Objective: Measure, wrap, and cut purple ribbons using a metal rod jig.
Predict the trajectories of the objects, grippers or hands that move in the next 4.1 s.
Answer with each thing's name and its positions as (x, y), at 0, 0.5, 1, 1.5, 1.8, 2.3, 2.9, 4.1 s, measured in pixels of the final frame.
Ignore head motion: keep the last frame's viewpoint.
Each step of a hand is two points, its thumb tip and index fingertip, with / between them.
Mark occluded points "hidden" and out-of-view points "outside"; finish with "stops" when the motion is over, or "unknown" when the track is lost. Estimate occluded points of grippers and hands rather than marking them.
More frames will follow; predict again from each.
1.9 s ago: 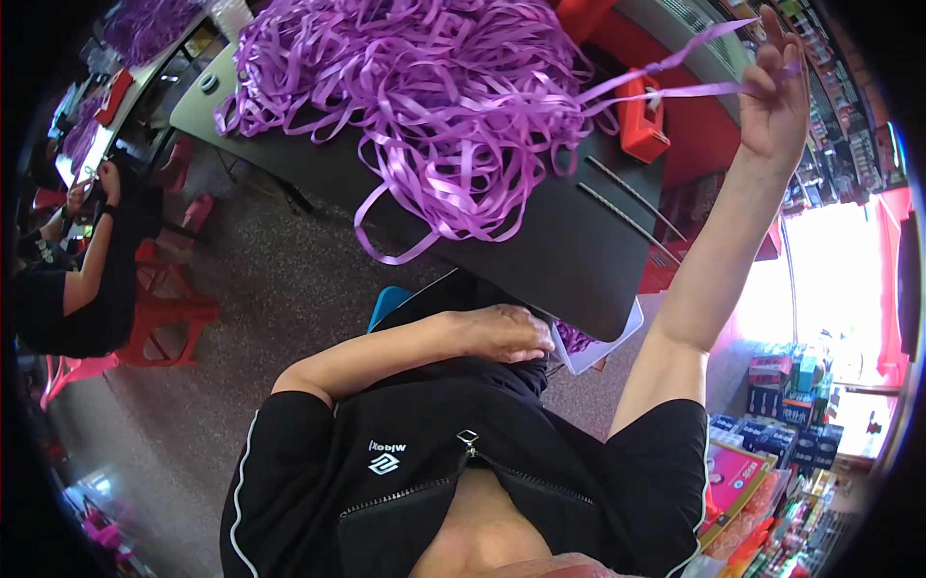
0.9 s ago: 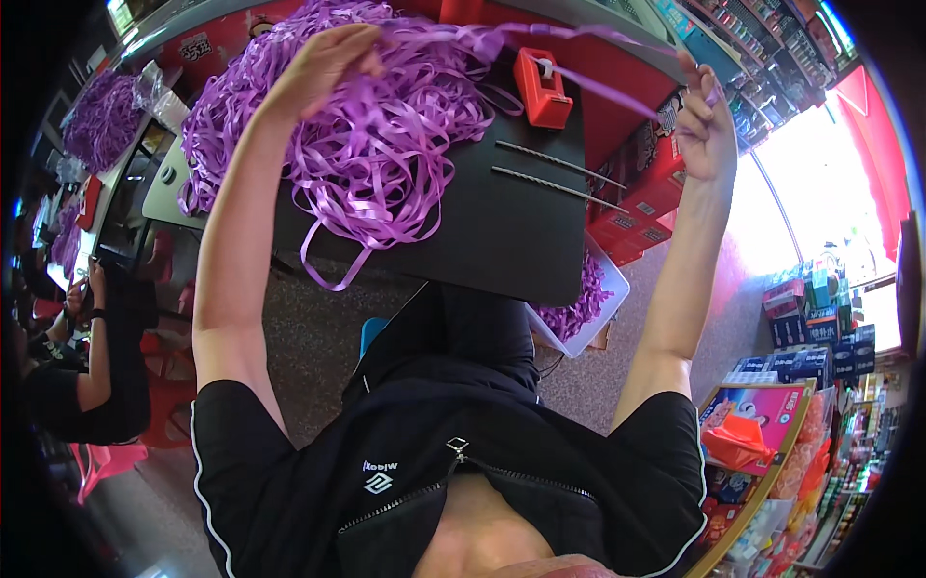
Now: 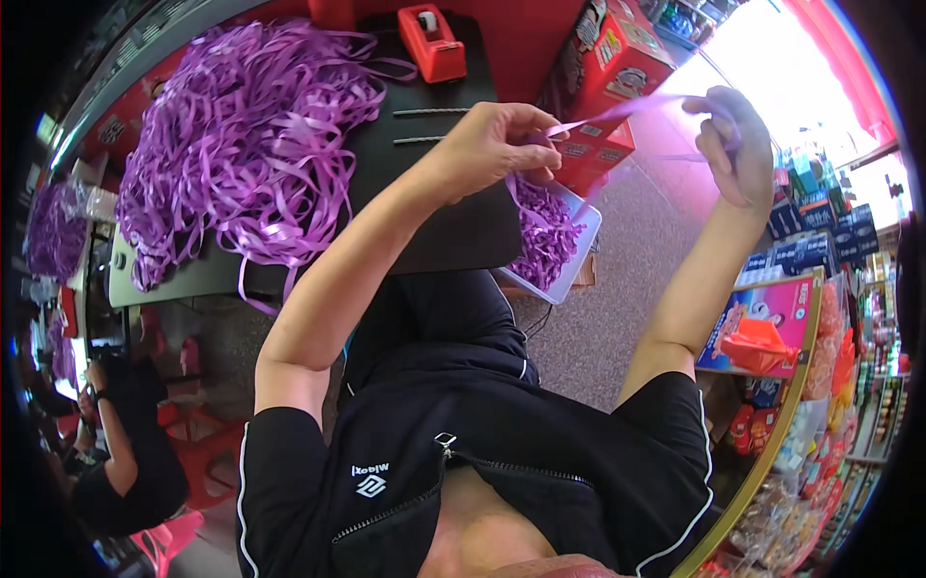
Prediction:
purple ribbon strip: (637, 107) (608, 184) (593, 176) (545, 131) (529, 120) (530, 128) (528, 135) (519, 161)
left hand: (559, 156)/(564, 137) (599, 185)/(607, 164) (587, 167)/(592, 162) (524, 92)/(530, 83) (524, 102)/(528, 94) (528, 114)/(523, 111) stops
right hand: (730, 113)/(704, 93) (624, 177)/(613, 173) (604, 180)/(592, 176) (560, 122)/(560, 115) (546, 125)/(549, 124) (539, 132)/(534, 130) (522, 134)/(516, 128) (511, 209)/(510, 209)

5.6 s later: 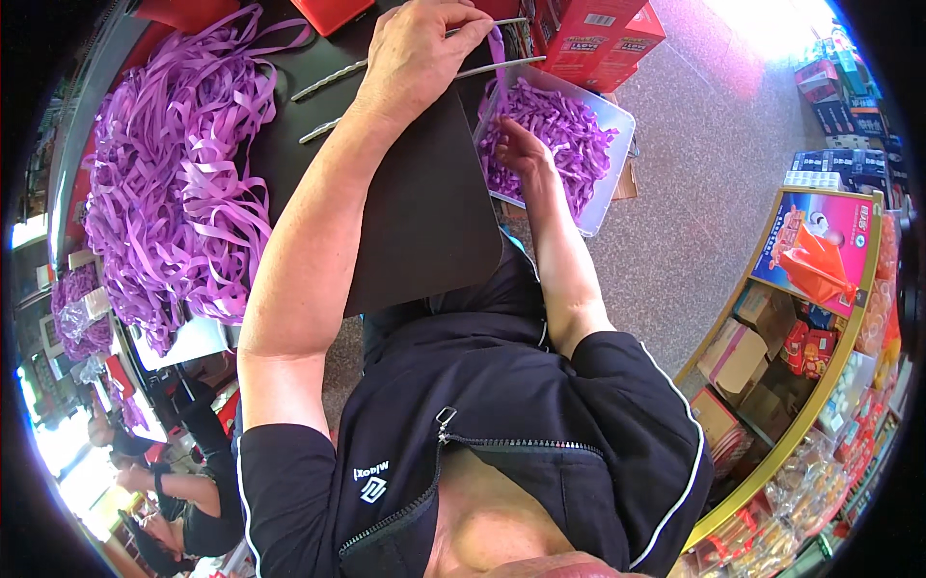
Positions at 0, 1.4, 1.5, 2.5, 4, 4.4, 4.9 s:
purple ribbon strip: (501, 75) (512, 124) (514, 126) (521, 183) (519, 41) (502, 23) (523, 184)
right hand: (502, 117)/(497, 119) (520, 199)/(528, 185) (521, 201)/(528, 189) (533, 312)/(530, 303) outside (334, 38)/(311, 30) (531, 412)/(518, 384)

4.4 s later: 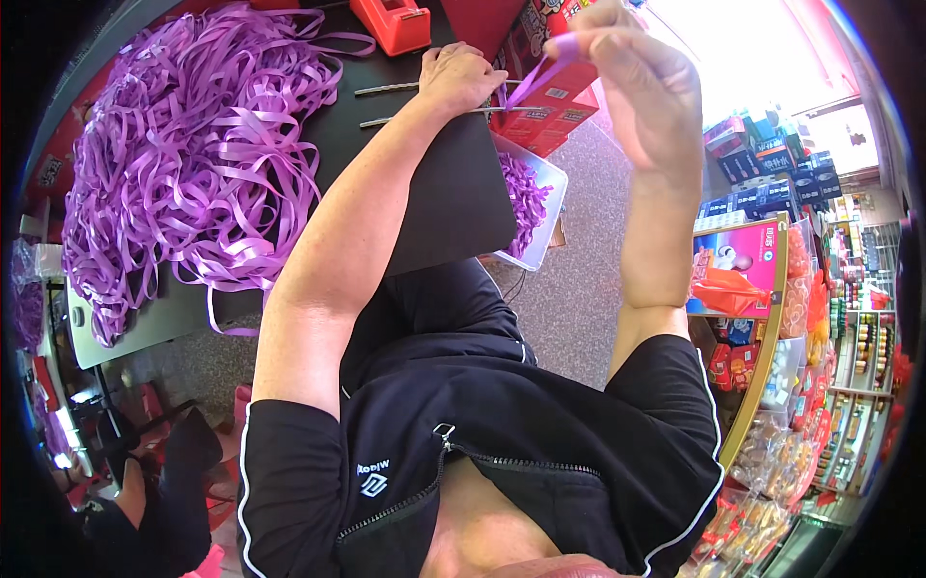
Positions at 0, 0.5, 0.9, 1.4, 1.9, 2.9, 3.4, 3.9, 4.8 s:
purple ribbon strip: (532, 79) (525, 184) (560, 146) (508, 63) (483, 76) (487, 83) (481, 85) (477, 101) (503, 145)
left hand: (501, 79)/(487, 79) (502, 83)/(486, 79) (495, 76)/(481, 79) (483, 82)/(480, 85) (470, 92)/(475, 89) (473, 90)/(476, 88) stops
right hand: (590, 58)/(553, 47) (569, 317)/(557, 293) (647, 223)/(625, 196) outside outside outside (469, 12)/(471, 11) (449, 62)/(453, 59) (530, 217)/(518, 219)

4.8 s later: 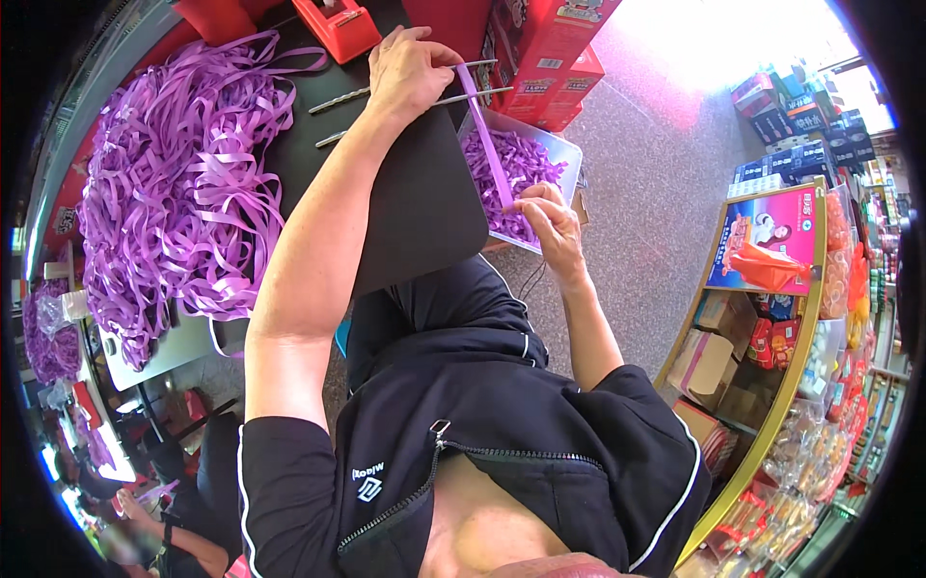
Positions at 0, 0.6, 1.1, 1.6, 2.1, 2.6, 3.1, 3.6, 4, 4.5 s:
purple ribbon strip: (485, 133) (480, 93) (462, 62) (472, 83) (470, 87) (468, 81) hidden hidden hidden hidden
left hand: (441, 70)/(450, 57) (445, 73)/(456, 59) (444, 74)/(448, 53) (446, 71)/(459, 54) (444, 69)/(459, 53) (466, 58)/(480, 75) (437, 36)/(469, 65) (413, 36)/(467, 35) (423, 38)/(485, 28) (418, 36)/(471, 26)
right hand: (522, 209)/(510, 211) (540, 92)/(510, 94) (459, 13)/(445, 20) (474, 86)/(467, 90) (501, 99)/(479, 112) (501, 74)/(481, 97) (507, 79)/(488, 103) outside outside outside/(381, 6)

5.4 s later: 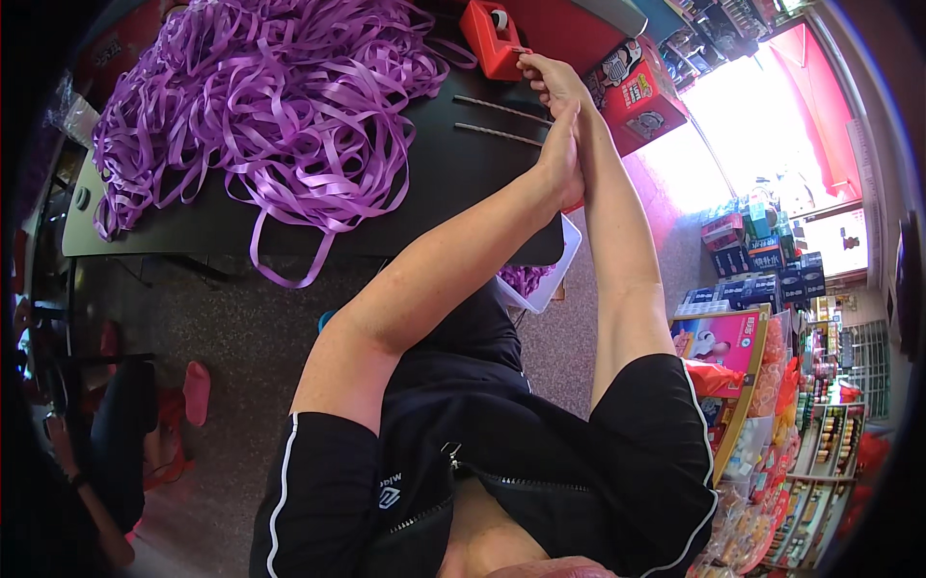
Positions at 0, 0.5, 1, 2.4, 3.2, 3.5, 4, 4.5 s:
purple ribbon strip: hidden hidden hidden hidden hidden hidden (575, 163) (568, 145)
small piece of clear tape: (519, 51) (515, 50) (518, 52) (602, 138) (604, 142) (604, 140) (603, 139) (565, 129)
left hand: (570, 100)/(598, 112) (564, 94)/(594, 110) (557, 91)/(590, 99) (596, 118)/(595, 129) (605, 133)/(600, 132) (607, 133)/(598, 131) (607, 131)/(597, 125) (555, 96)/(560, 116)
right hand: (523, 57)/(518, 69) (518, 56)/(519, 67) (521, 65)/(523, 72) (625, 138)/(605, 150) (628, 151)/(605, 144) (654, 164)/(644, 149) (608, 151)/(603, 141) (570, 131)/(567, 136)

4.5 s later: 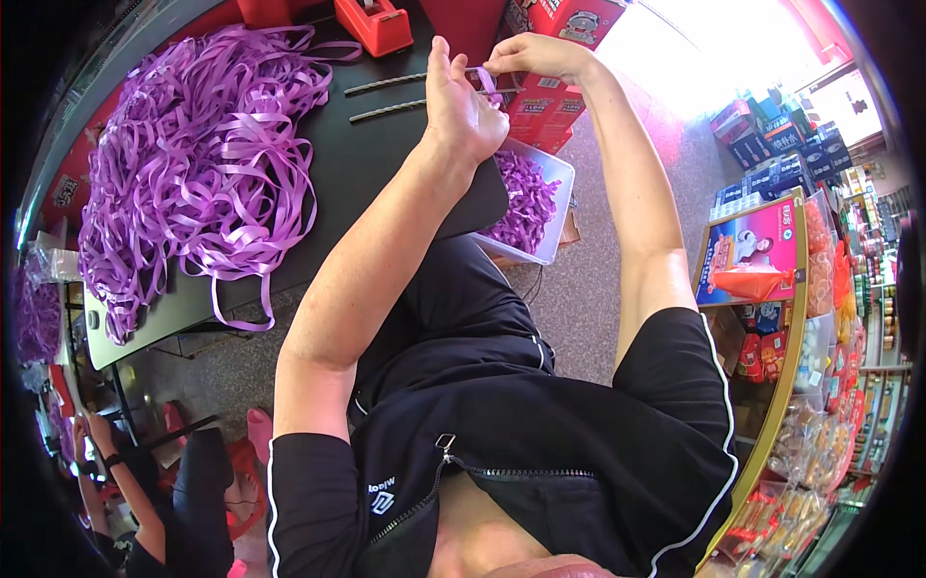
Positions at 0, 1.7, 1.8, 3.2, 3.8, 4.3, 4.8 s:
right hand: (487, 68)/(489, 74) (500, 80)/(489, 92) (485, 90)/(469, 98) (508, 72)/(504, 84) (478, 95)/(463, 97) (471, 82)/(464, 84) (489, 71)/(482, 62)

